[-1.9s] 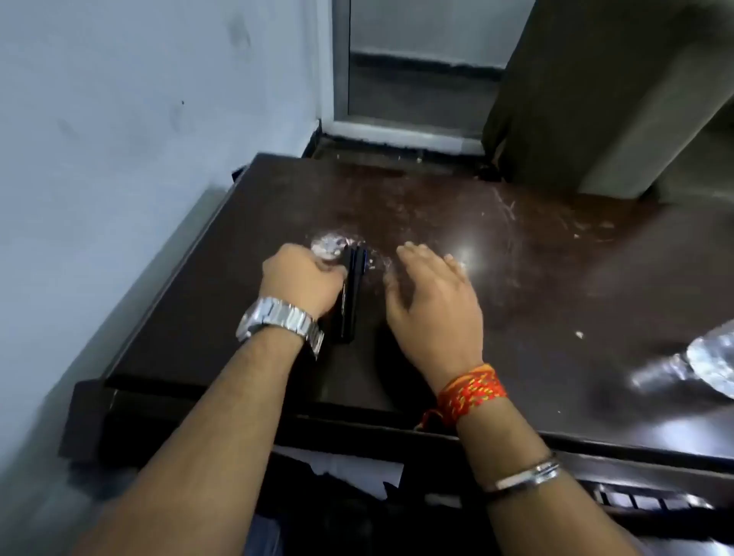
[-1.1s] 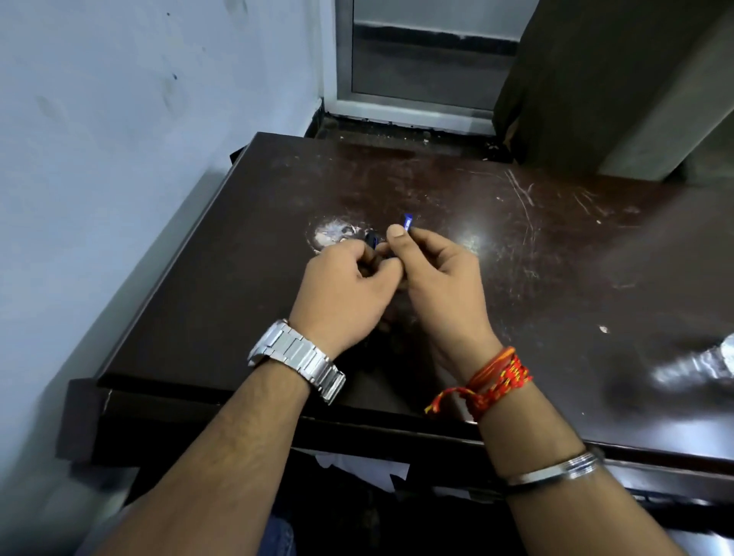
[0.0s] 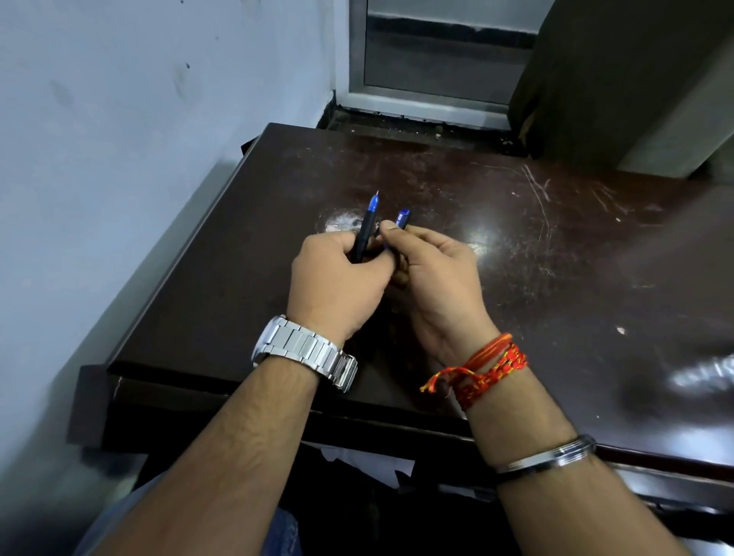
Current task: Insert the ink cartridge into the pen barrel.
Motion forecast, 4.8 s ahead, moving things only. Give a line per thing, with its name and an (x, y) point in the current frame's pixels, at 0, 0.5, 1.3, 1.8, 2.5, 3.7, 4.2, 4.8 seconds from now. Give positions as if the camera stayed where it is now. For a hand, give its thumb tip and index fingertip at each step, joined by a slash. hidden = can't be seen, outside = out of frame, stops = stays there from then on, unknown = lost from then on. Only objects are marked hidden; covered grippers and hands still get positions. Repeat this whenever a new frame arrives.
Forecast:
black pen barrel: (359, 248) (332, 244) (395, 256) (397, 254) (399, 256) stops
black pen cap with blue clip: (400, 221) (352, 243) hidden hidden hidden hidden hidden hidden
blue-tipped pen grip section: (372, 210) (343, 221) (414, 214) (403, 218) (417, 217) stops
left hand: (396, 243)/(386, 261) (359, 253)/(342, 263) (409, 253)/(408, 249) (408, 254)/(402, 249) (404, 256)/(409, 252) (410, 254)/(408, 249) (409, 258)/(409, 251) (407, 261)/(412, 252)
right hand: (378, 227)/(374, 239) (395, 228)/(390, 236) (396, 222)/(406, 232) (405, 227)/(399, 237) (402, 218)/(398, 240) (419, 226)/(422, 208) (413, 228)/(418, 210) (417, 235)/(423, 207)

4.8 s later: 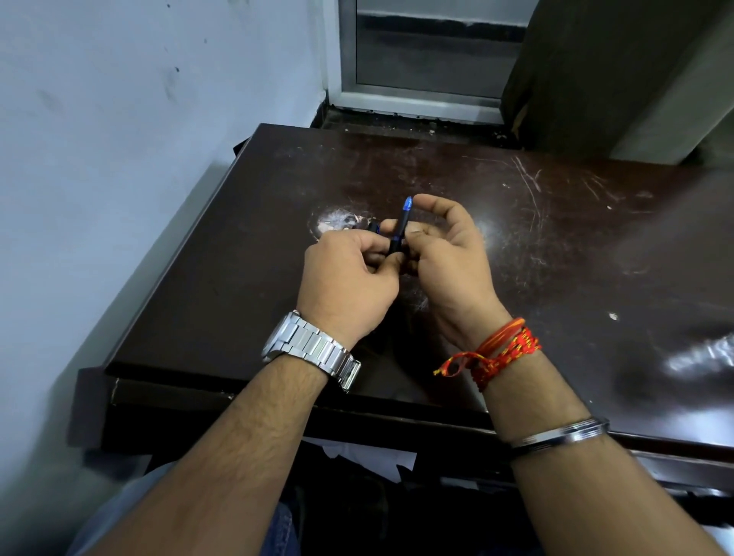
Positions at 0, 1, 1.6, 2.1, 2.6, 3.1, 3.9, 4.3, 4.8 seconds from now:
black pen barrel: (393, 248) hidden (351, 251) (320, 241) (322, 239) (380, 260) (330, 249) (314, 248) (326, 242)
blue-tipped pen grip section: (405, 214) (465, 194) (379, 233) (339, 233) stops
blue ink cartridge: hidden (418, 251) (361, 227) (327, 224) (328, 220) (395, 227) (355, 229) (340, 246) hidden
left hand: (398, 254)/(401, 245) (407, 266)/(392, 288) (377, 258)/(373, 261) (339, 247)/(331, 254) (343, 234)/(329, 257) (392, 248)/(389, 268) (351, 251)/(344, 262) (333, 262)/(317, 269) (343, 241)/(345, 254)
right hand: (406, 229)/(412, 200) (456, 199)/(475, 189) (378, 245)/(390, 233) (389, 240)/(404, 228) (390, 238)/(403, 229) (383, 237)/(381, 249) (398, 226)/(400, 232) (399, 231)/(408, 231) (420, 237)/(414, 238)

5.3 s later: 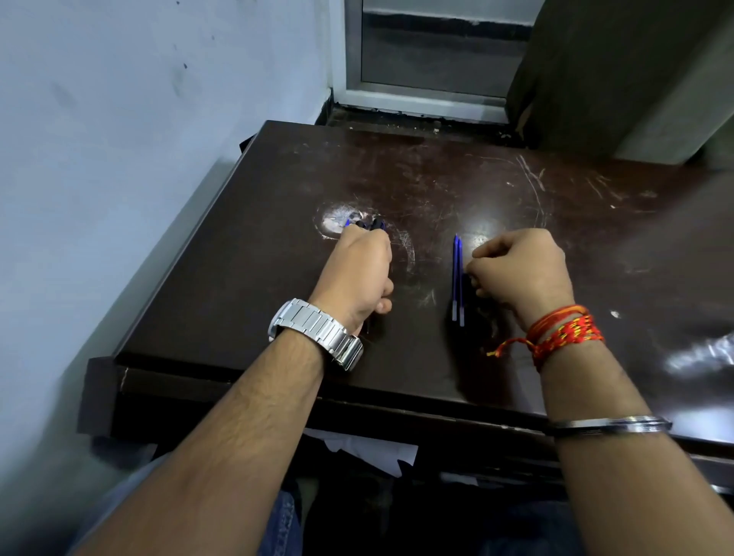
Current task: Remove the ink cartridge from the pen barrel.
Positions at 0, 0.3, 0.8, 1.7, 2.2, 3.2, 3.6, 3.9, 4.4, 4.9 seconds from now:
black pen barrel: (356, 240) (371, 241) (396, 244) (422, 298) (417, 280) (330, 236) (334, 235) (334, 231) (370, 244) (392, 263)
blue-tipped pen grip section: (350, 231) (350, 231) (350, 231) (350, 231) (350, 231) (350, 231) (350, 234) (354, 232) (419, 222) (444, 194)
blue ink cartridge: (461, 282) (465, 281) (473, 275) (456, 198) (428, 205) (340, 214) (345, 215) (346, 210) (385, 212) (408, 237)
left hand: (381, 261)/(377, 247) (382, 256)/(379, 247) (400, 261)/(389, 245) (445, 294)/(441, 273) (435, 270)/(431, 251) (341, 251)/(337, 253) (347, 249)/(337, 257) (349, 241)/(334, 255) (407, 246)/(394, 256) (423, 272)/(408, 283)
right hand: (473, 262)/(471, 263) (480, 266)/(471, 268) (467, 266)/(483, 265) (457, 191)/(456, 188) (428, 202)/(434, 230) (435, 196)/(448, 240) (431, 198)/(445, 243) (430, 199)/(443, 244) (405, 215)/(403, 224) (441, 195)/(436, 192)

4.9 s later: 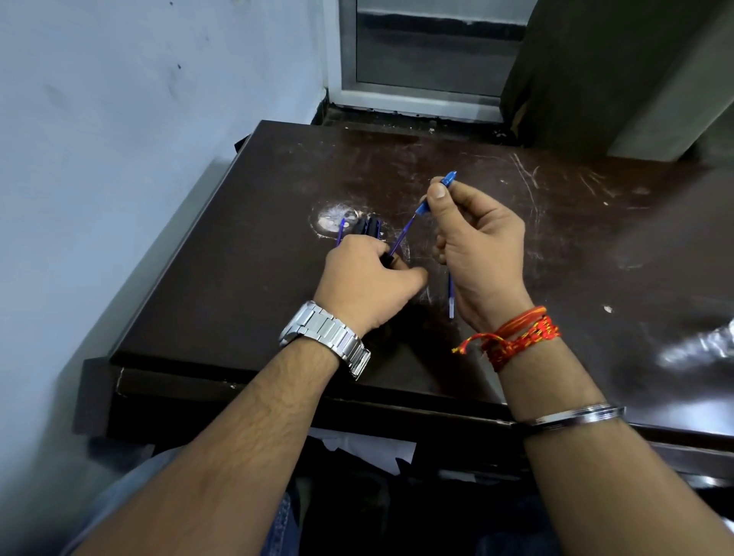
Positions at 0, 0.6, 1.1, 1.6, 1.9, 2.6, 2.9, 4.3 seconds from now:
black pen barrel: (387, 260) (385, 257) (393, 250) (402, 243) (399, 242) (398, 242) (399, 239) (402, 275)
blue-tipped pen grip section: (437, 190) (427, 198) (417, 211) (422, 204) (418, 200) (416, 200) (420, 201) (419, 208)
left hand: (418, 269)/(403, 280) (417, 268)/(402, 279) (402, 255)/(410, 263) (404, 254)/(423, 240) (408, 252)/(404, 217) (414, 256)/(399, 219) (421, 249)/(395, 224) (417, 250)/(412, 257)
right hand: (434, 192)/(429, 190) (424, 197)/(419, 195) (415, 214)/(401, 207) (425, 211)/(406, 204) (406, 210)/(413, 217) (397, 217)/(406, 203) (398, 211)/(394, 211) (399, 217)/(394, 223)

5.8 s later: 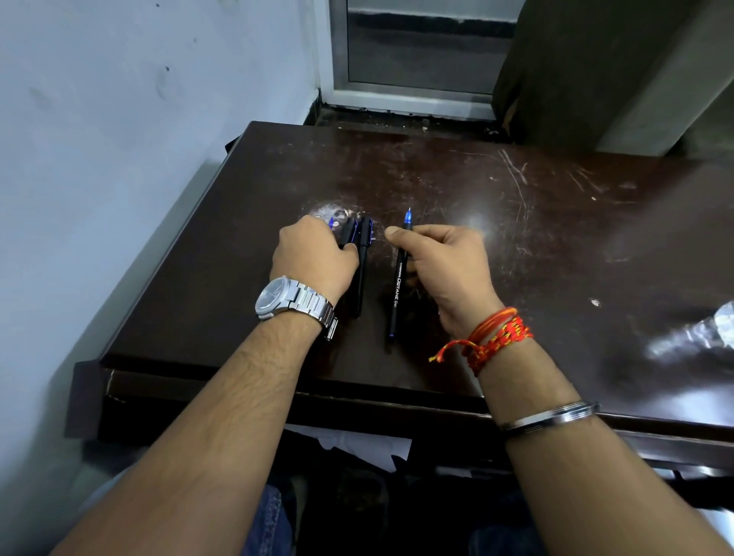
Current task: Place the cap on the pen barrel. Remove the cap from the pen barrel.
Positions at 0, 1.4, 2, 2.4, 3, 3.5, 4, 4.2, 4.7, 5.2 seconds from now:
black pen barrel: (398, 287) (398, 267) (408, 255) (432, 258) (430, 239) (445, 251) (457, 290) (455, 289) hidden hidden
black pen cap with blue clip: (349, 232) (390, 197) (407, 187) (446, 216) (462, 179) (461, 188) (457, 243) (454, 240) hidden hidden
black pen barrel: (359, 282) (359, 282) (359, 282) (359, 282) (359, 282) (359, 282) (359, 282) (363, 277) (405, 249) (396, 236)
black pen cap with blue clip: (366, 232) (366, 232) (366, 232) (366, 232) (366, 232) (366, 232) (366, 232) (363, 232) (435, 210) (422, 196)
left hand: (350, 238)/(334, 247) (397, 220)/(398, 225) (393, 200)/(409, 220) (397, 202)/(411, 217) (425, 270)/(416, 264) (427, 247)/(395, 253) (377, 258)/(358, 269) (372, 262)/(357, 273) (406, 257)/(398, 262) (407, 221)/(417, 226)
right hand: (385, 229)/(389, 243) (380, 238)/(391, 180) (392, 211)/(385, 198) (451, 181)/(409, 207) (433, 210)/(428, 186) (439, 226)/(446, 225) (454, 265)/(457, 270) (453, 250)/(462, 261) (407, 207)/(422, 224) (402, 197)/(392, 234)

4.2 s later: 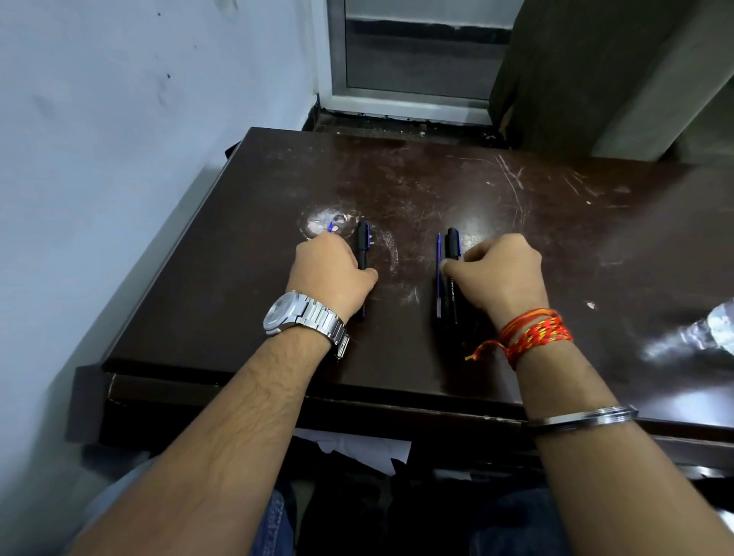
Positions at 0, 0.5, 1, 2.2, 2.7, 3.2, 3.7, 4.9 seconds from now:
black pen barrel: (362, 281) (403, 253) (395, 241) (368, 274) (397, 249) (393, 251) (395, 253) (400, 278)
black pen cap with blue clip: (362, 236) (432, 215) (420, 201) (390, 263) hidden hidden hidden hidden
blue-tipped pen grip section: hidden hidden hidden (368, 226) (406, 212) (400, 217) (403, 219) (500, 178)
left hand: (371, 266)/(356, 277) (405, 261)/(396, 266) (405, 225)/(415, 231) (379, 252)/(371, 268) (394, 255)/(390, 265) (396, 259)/(401, 257) (400, 260)/(403, 257) (406, 281)/(399, 284)
right hand: (450, 254)/(459, 265) (405, 212)/(420, 229) (400, 202)/(391, 238) (393, 239)/(405, 256) (395, 210)/(384, 229) (406, 219)/(410, 204) (411, 214)/(412, 204) (478, 189)/(497, 181)

